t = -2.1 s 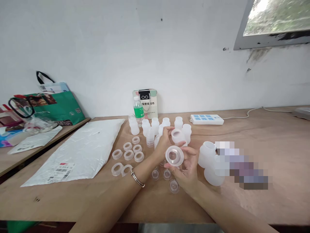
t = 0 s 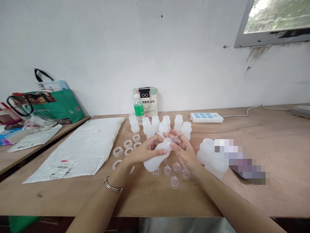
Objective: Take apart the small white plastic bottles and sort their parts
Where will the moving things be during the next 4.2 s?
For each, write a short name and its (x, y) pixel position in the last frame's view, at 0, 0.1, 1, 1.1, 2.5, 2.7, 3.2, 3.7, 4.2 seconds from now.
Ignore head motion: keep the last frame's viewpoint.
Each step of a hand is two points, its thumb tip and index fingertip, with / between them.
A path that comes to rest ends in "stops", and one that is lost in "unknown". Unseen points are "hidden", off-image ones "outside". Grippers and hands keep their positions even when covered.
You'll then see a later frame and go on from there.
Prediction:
frosted white bottle body: (156, 157) (158, 154) (162, 142) (162, 141) (166, 145) (165, 149) (165, 154) (164, 152) (173, 155)
bottle collar with clear nipple: (170, 142) (170, 140) (178, 136) (178, 137) (181, 138) (179, 139) (174, 143) (171, 144) (181, 139)
left hand: (168, 151)/(163, 146) (169, 151)/(163, 143) (162, 150)/(162, 138) (162, 149)/(160, 137) (165, 153)/(163, 142) (168, 160)/(163, 143) (171, 162)/(168, 148) (171, 162)/(163, 151) (154, 138)/(156, 136)
right hand: (170, 144)/(168, 133) (168, 143)/(168, 135) (181, 133)/(178, 130) (181, 134)/(179, 130) (180, 135)/(183, 130) (176, 138)/(181, 130) (168, 147)/(173, 134) (167, 150)/(169, 141) (175, 143)/(175, 139)

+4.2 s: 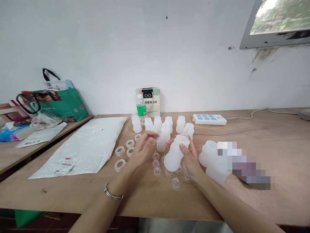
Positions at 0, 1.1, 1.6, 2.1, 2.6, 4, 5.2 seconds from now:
frosted white bottle body: (175, 156) (175, 166) (175, 168) (165, 136) (177, 127) (129, 128) (129, 128)
bottle collar with clear nipple: (183, 140) (169, 144) (170, 144) (149, 122) (176, 119) (126, 120) (126, 120)
clear dome cap: (161, 138) (167, 139) (169, 141) (141, 116) (176, 116) (125, 117) (125, 117)
frosted white bottle body: (148, 124) (148, 124) (148, 124) (148, 124) (148, 124) (148, 124) (179, 142)
left hand: (156, 138)/(159, 136) (167, 143)/(170, 135) (170, 149)/(173, 135) (153, 132)/(141, 109) (178, 124)/(178, 109) (131, 117)/(123, 108) (157, 140)/(156, 140)
right hand: (177, 144)/(177, 140) (166, 157)/(168, 143) (166, 155)/(170, 144) (177, 153)/(179, 141) (178, 159)/(178, 151) (169, 162)/(167, 157) (175, 144)/(181, 136)

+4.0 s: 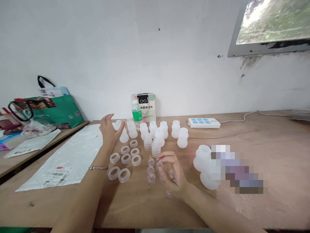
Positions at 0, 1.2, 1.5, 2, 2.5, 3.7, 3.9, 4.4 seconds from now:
frosted white bottle body: (144, 131) (174, 147) stops
translucent screw collar ring: (136, 160) (136, 160) (137, 160) (146, 144) (156, 147) stops
clear silicone nipple: (151, 161) (151, 161) (151, 161) (151, 161) (151, 161) (151, 150) (152, 149) (153, 148)
left hand: (126, 123)/(118, 115) (150, 147)/(150, 146) (136, 161)/(138, 159) (147, 150)/(145, 152) (149, 146)/(151, 148) (152, 152)/(154, 146) (153, 150)/(153, 146) (154, 152)/(151, 148)
right hand: (162, 169)/(159, 163) (169, 150)/(175, 141) (169, 152)/(175, 140) (164, 153)/(164, 145) (155, 153)/(155, 140) (163, 145)/(160, 141) (160, 147)/(157, 141) (161, 146)/(157, 144)

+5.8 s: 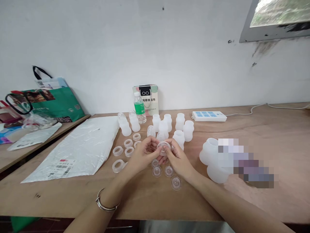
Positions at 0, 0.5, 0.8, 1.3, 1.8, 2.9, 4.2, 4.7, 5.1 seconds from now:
translucent screw collar ring: (164, 148) (164, 147) (164, 149) (163, 148) (163, 149) (162, 148) (170, 136) (173, 142) (174, 145)
clear silicone nipple: (163, 148) (164, 147) (164, 149) (163, 148) (163, 149) (162, 148) (169, 136) hidden hidden
left hand: (163, 147)/(161, 147) (162, 145)/(160, 146) (164, 149)/(159, 149) (163, 148)/(159, 148) (162, 145)/(160, 149) (160, 145)/(157, 149) (170, 132)/(165, 136) (162, 135)/(165, 141) (168, 144)/(174, 143)
right hand: (162, 145)/(162, 147) (160, 149)/(162, 146) (160, 151)/(160, 147) (159, 153)/(158, 145) (161, 146)/(159, 145) (163, 145)/(164, 146) (171, 135)/(166, 133) (173, 136)/(170, 139) (175, 138)/(170, 140)

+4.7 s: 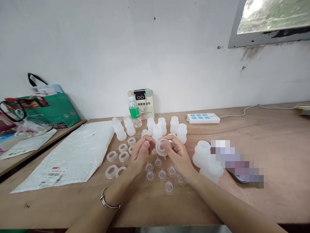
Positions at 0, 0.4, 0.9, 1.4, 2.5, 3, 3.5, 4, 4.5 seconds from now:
translucent screw collar ring: (163, 147) (164, 149) (161, 153) (168, 149) (160, 143) (162, 142) (162, 149) (162, 152) (159, 150)
clear silicone nipple: hidden hidden hidden (155, 145) (160, 143) (162, 142) (162, 148) (162, 151) (159, 149)
left hand: (152, 140)/(156, 146) (158, 149)/(165, 148) (159, 149)/(163, 154) (156, 146)/(159, 149) (157, 147)/(160, 144) (162, 153)/(164, 143) (164, 157)/(158, 145) (164, 156)/(165, 145) (163, 155)/(162, 143)
right hand: (163, 141)/(161, 143) (164, 142)/(161, 145) (162, 145)/(159, 148) (172, 141)/(165, 141) (165, 141)/(168, 141) (166, 141)/(167, 138) (161, 149)/(165, 147) (160, 152)/(167, 149) (160, 150)/(167, 149)

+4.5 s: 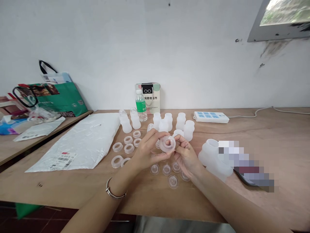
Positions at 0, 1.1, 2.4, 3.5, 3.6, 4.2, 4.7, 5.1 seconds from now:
frosted white bottle body: (178, 133) (177, 141) (170, 143) (171, 149) (171, 149) (170, 144) (170, 151) (169, 145)
translucent screw collar ring: (167, 144) (151, 124) (157, 130) (161, 133) (161, 133) (157, 133) stops
clear silicone nipple: (167, 143) (152, 119) (155, 128) stops
left hand: (171, 149)/(171, 137) (146, 120)/(153, 122) (160, 137)/(163, 127) (160, 137)/(163, 130) (160, 136)/(162, 129) (165, 135)/(158, 135) (156, 133)/(165, 128) (159, 135)/(162, 129)
right hand: (169, 144)/(175, 144) (172, 141)/(184, 133) (163, 151)/(169, 140) (164, 149)/(170, 144) (164, 149)/(170, 143) (166, 149)/(169, 138) (168, 145)/(169, 143) (162, 151)/(168, 143)

